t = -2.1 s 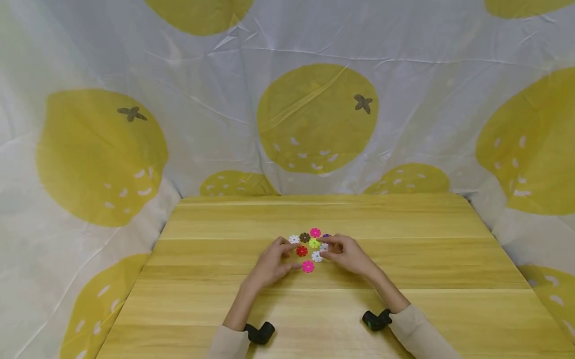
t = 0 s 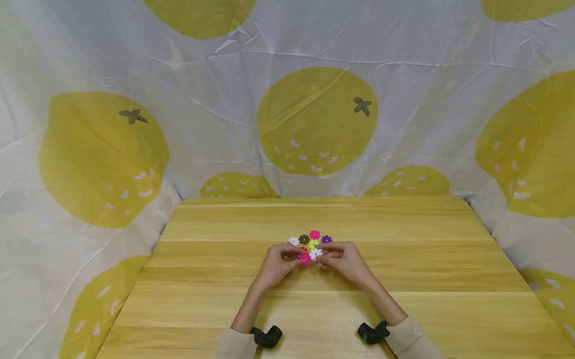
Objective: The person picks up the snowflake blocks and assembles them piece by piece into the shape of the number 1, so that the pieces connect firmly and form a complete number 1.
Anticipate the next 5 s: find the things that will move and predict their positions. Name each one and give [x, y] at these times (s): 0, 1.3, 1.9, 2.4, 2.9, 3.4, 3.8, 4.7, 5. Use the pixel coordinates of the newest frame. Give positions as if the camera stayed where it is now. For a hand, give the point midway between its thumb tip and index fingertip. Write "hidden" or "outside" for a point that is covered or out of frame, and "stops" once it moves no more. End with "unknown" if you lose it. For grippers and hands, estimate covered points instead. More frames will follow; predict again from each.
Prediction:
pink snowflake block: [305, 258] [307, 256] [307, 256] [307, 255] [303, 255] [296, 252] stops
white snowflake block: [316, 255] [316, 254] [316, 254] [316, 253] [312, 254] [305, 252] stops
right hand: [311, 255] [312, 254] [310, 254] [310, 253] [309, 254] [317, 248] [320, 249] [320, 256] [323, 255]

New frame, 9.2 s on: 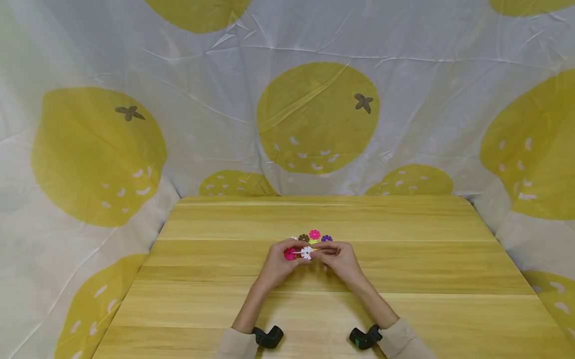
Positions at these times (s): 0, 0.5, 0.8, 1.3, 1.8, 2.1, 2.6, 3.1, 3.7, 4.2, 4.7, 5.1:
pink snowflake block: [289, 254] [283, 252] stops
white snowflake block: [297, 253] [290, 250] stops
white snowflake block: [306, 253] [299, 249] [297, 249] [293, 249] [294, 251] stops
yellow snowflake block: [314, 241] [314, 241] [314, 241] [314, 241] [313, 244] [313, 245] [315, 249] [313, 250] [310, 249] stops
left hand: [304, 254] [296, 251] [294, 250] [291, 251] [292, 252] stops
right hand: [306, 251] [324, 237] [326, 238] [315, 242] [308, 246] [308, 246] [310, 252] [310, 250] [306, 250] stops

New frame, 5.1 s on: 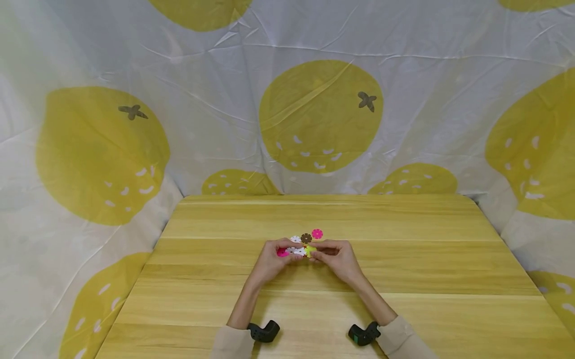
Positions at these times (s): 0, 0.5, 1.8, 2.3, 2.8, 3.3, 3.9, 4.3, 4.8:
white snowflake block: [290, 250] [290, 251] [292, 251] [292, 248] [292, 248] [287, 253] [282, 255] [278, 254] [276, 253]
white snowflake block: [299, 251] [299, 252] [301, 252] [301, 249] [301, 250] [294, 252] [289, 254] [286, 253] [283, 252]
yellow snowflake block: [309, 251] [309, 252] [310, 252] [310, 249] [309, 248] [302, 250] [297, 254] [294, 252] [292, 251]

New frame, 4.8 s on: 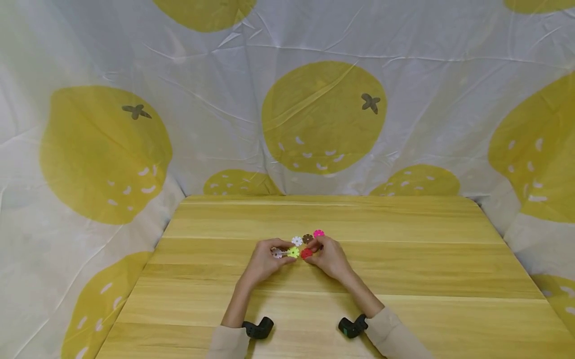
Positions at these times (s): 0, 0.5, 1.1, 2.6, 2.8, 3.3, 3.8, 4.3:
right hand: [301, 255] [303, 251] [302, 253] [301, 251] [301, 251] [301, 250] [300, 249] [293, 246]

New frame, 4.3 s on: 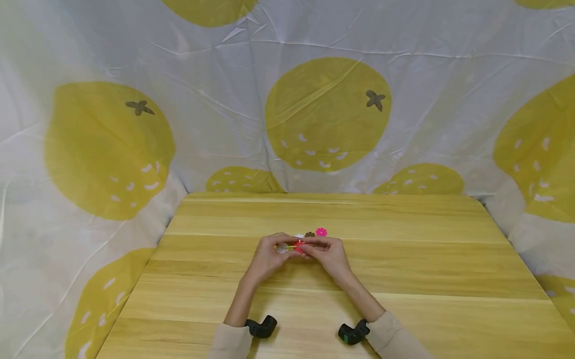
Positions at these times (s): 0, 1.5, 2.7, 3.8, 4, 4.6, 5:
white snowflake block: [282, 248] [268, 248] [275, 251] stops
yellow snowflake block: [291, 247] [275, 247] [282, 250] [285, 247] stops
red snowflake block: [299, 246] [283, 246] [291, 249] [295, 248] stops
white snowflake block: [299, 235] [298, 241] [303, 250] stops
left hand: [295, 249] [280, 248] [288, 251] stops

